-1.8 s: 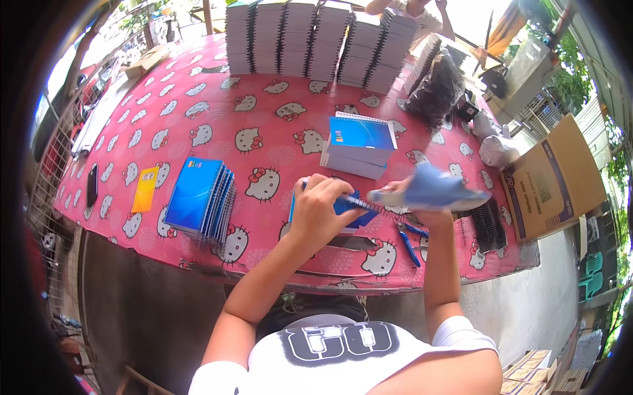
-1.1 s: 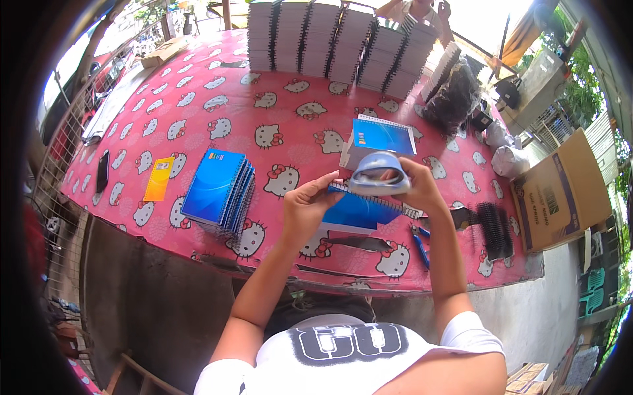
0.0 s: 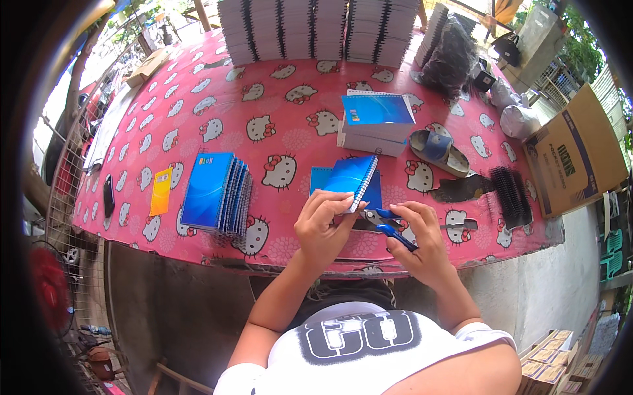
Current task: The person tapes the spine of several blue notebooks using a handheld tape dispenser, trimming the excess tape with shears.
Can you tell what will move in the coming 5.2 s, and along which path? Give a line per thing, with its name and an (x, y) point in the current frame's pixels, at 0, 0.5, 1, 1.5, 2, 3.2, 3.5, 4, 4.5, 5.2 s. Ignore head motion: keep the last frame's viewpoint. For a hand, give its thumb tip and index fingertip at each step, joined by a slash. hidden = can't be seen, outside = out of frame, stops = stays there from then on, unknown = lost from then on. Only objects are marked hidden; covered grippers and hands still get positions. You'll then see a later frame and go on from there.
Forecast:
blue-handled cutting pliers: (386, 224) (428, 206) (427, 216) stops
blue spiral notebook: (350, 180) (226, 160) (210, 192) (204, 192) stops
blue spiral notebook: (320, 181) (320, 181) (320, 181) (320, 181) (344, 181) (346, 180) (345, 181) (342, 180) stops
black spiral coil: hidden hidden hidden hidden hidden (478, 176) (468, 192) (473, 171) (392, 184) (385, 184)
left hand: (360, 206)/(350, 204) (185, 185)/(180, 206) (180, 210)/(174, 200) (170, 226)/(158, 213) (319, 170)/(311, 150) (357, 185)/(354, 175) (353, 185)/(349, 175) (356, 185)/(351, 174) (363, 192)/(352, 181) (358, 192)/(352, 178)
right hand: (390, 239)/(395, 208) (425, 214)/(431, 196) (321, 212)/(307, 195) (322, 206)/(310, 200) (334, 220)/(321, 196) (480, 177)/(484, 174) (469, 189)/(478, 189) (473, 173)/(474, 161) (387, 187)/(383, 176) (372, 192)/(380, 176)

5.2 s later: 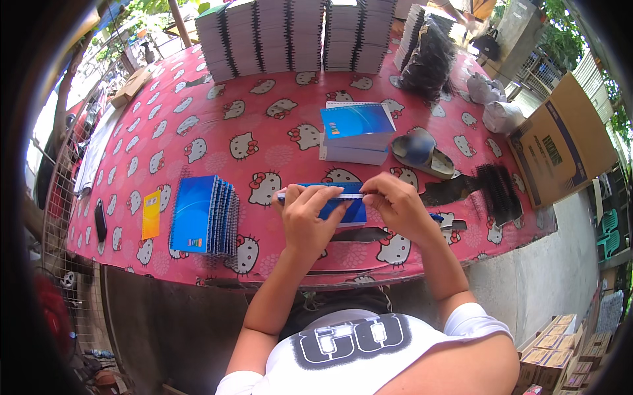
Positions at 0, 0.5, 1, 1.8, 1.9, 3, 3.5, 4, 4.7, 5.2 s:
blue slide sandal: (422, 155) (422, 155) (422, 155) (385, 174) (402, 158) (358, 161) (381, 140) (422, 161) stops
blue-handled cutting pliers: (436, 219) (436, 219) (436, 219) (436, 219) (436, 219) (436, 219) (436, 219) (436, 219) (358, 248) (422, 219)
blue spiral notebook: (324, 197) (325, 199) (327, 203) (345, 201) (348, 207) (343, 201) (340, 200) (313, 180) (324, 198) (320, 192)
black spiral coil: (370, 195) (366, 198) (365, 203) (382, 205) (376, 203) (355, 192) (345, 192) (336, 181) (344, 202) hidden
left hand: (344, 204)/(337, 191) (343, 205)/(339, 194) (346, 208)/(341, 198) (357, 202)/(342, 183) (347, 201)/(329, 185) (314, 200)/(304, 177) (311, 201)/(305, 183) (337, 222)/(322, 219) (336, 227)/(334, 220) (326, 210)/(322, 201)
right hand: (358, 204)/(364, 187) (356, 197)/(362, 190) (368, 188)/(372, 185) (390, 181)/(385, 165) (391, 178)/(387, 163) (359, 182)/(353, 166) (381, 161)/(382, 140) (414, 218)/(425, 193) (364, 240)/(355, 241) (344, 212)/(322, 193)

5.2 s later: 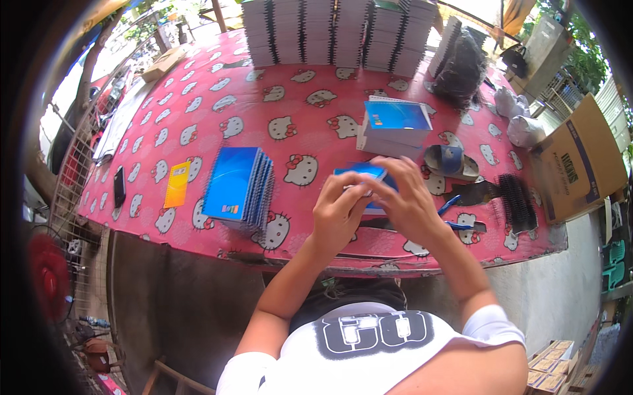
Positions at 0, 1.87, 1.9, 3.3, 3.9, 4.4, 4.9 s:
blue spiral notebook: (360, 177) (231, 180) stops
blue spiral notebook: (376, 200) (376, 200) (376, 200) (375, 185) (386, 175) (385, 173) (381, 172)
black spiral coil: hidden hidden hidden hidden (482, 183) (418, 184) (413, 180)
left hand: (366, 193)/(364, 183) (302, 193)/(304, 175) (304, 192)/(306, 175) (349, 185)/(351, 160) (382, 185)/(380, 175) (391, 185)/(381, 177) (390, 185)/(380, 176)
right hand: (381, 199)/(366, 175) (346, 209)/(334, 201) (346, 209)/(334, 201) (375, 187)/(386, 176) (480, 189)/(483, 178) (413, 188)/(413, 177) (414, 186)/(411, 175)

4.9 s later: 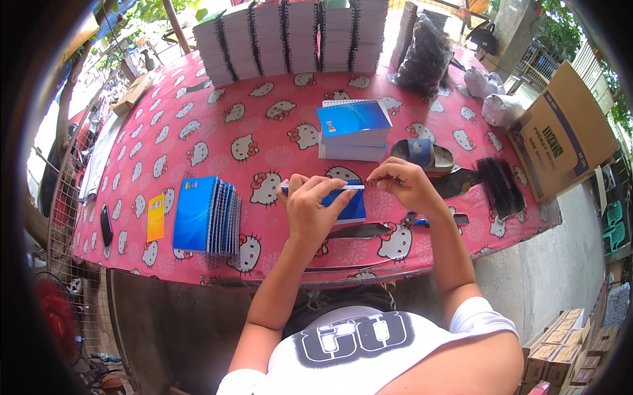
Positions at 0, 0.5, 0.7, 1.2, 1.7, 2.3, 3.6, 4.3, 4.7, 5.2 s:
blue slide sandal: (422, 155) (422, 155) (422, 155) (422, 155) (441, 152) (366, 159) (425, 158) stops
blue-handled cutting pliers: (414, 219) (414, 219) (414, 219) (414, 219) (414, 219) (414, 219) (419, 214) (351, 244) (411, 211) (411, 221)
blue spiral notebook: (326, 189) (328, 190) (328, 190) (326, 194) (351, 201) (349, 196) (329, 199) (330, 198) (191, 206) (191, 213)
black spiral coil: (376, 184) (368, 189) (365, 190) (357, 195) (381, 200) (366, 189) (344, 200) (341, 199) hidden hidden
left hand: (352, 193)/(340, 185) (347, 198)/(341, 188) (345, 198)/(341, 188) (346, 199)/(342, 190) (356, 200)/(343, 190) (344, 193)/(327, 177) (340, 221)/(334, 211) (330, 219)/(330, 217) (161, 225)/(164, 239) (154, 240)/(142, 232)
right hand: (378, 189)/(373, 179) (357, 195)/(362, 181) (354, 194)/(359, 184) (362, 190)/(361, 188) (430, 157)/(432, 150) (390, 166)/(383, 148) (424, 230)/(419, 205) (362, 243)/(353, 238) (411, 218)/(420, 200) (313, 223)/(302, 213)

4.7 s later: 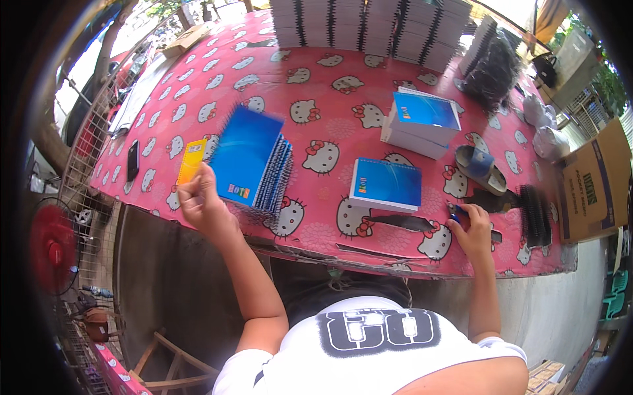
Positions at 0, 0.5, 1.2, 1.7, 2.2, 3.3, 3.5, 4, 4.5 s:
blue spiral notebook: (387, 184) (387, 184) (372, 184) (391, 188) (398, 179) (400, 178) (398, 179) stops
black spiral coil: hidden hidden hidden hidden (477, 178) (434, 187) (432, 189) (425, 187) (421, 191)
left hand: (202, 168)/(203, 184) (190, 183)/(179, 173) (320, 173)/(317, 156) (364, 181)/(374, 154) (395, 185)/(396, 175) (411, 188)/(406, 177) (406, 188)/(405, 177) (404, 190)/(405, 178) (404, 193)/(404, 183)
right hand: (452, 221)/(463, 206) (360, 203)/(352, 190) (379, 175)/(364, 162) (398, 192)/(409, 176) (472, 183)/(478, 174) (430, 191)/(429, 183) (422, 190)/(429, 182) (416, 187)/(422, 182) (440, 179)/(440, 174)

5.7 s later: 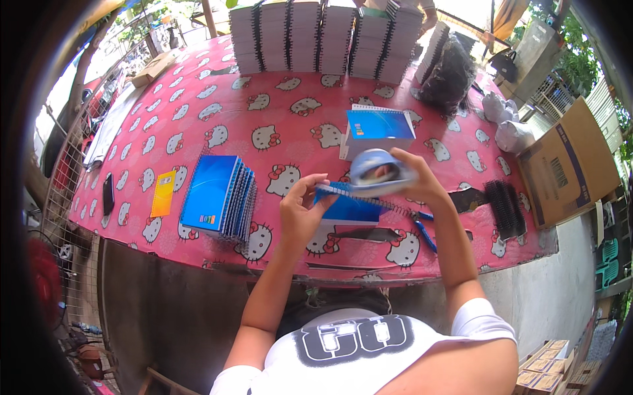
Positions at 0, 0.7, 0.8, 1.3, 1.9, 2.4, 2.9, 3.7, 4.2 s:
blue slide sandal: (381, 174) (439, 177) stops
blue-handled cutting pliers: (422, 226) (422, 226) (422, 226) (378, 237) (403, 237) (426, 233) stops
blue spiral notebook: (350, 203) (332, 182) (332, 198) (336, 198) (339, 200) (262, 158) (210, 192) stops
blue spiral notebook: (368, 209) (368, 209) (368, 209) (368, 209) (368, 209) (368, 209) (368, 209) (368, 209) (342, 199)
black spiral coil: (368, 199) (351, 184) (355, 198) (354, 201) (352, 205) hidden hidden hidden hidden
left hand: (334, 195)/(326, 178) (343, 210)/(340, 201) (346, 226)/(351, 218) (349, 224)/(338, 217) (348, 225)/(340, 218) (181, 240)/(162, 222) (169, 217)/(174, 204) (285, 201)/(285, 188) (322, 196)/(314, 164)
right hand: (382, 185)/(380, 164) (442, 205)/(456, 185) (424, 232)/(435, 208) (382, 250)/(383, 226) (403, 244)/(404, 228) (275, 147)/(278, 118) (239, 174)/(239, 152) (330, 215)/(321, 209) (369, 202)/(375, 177)

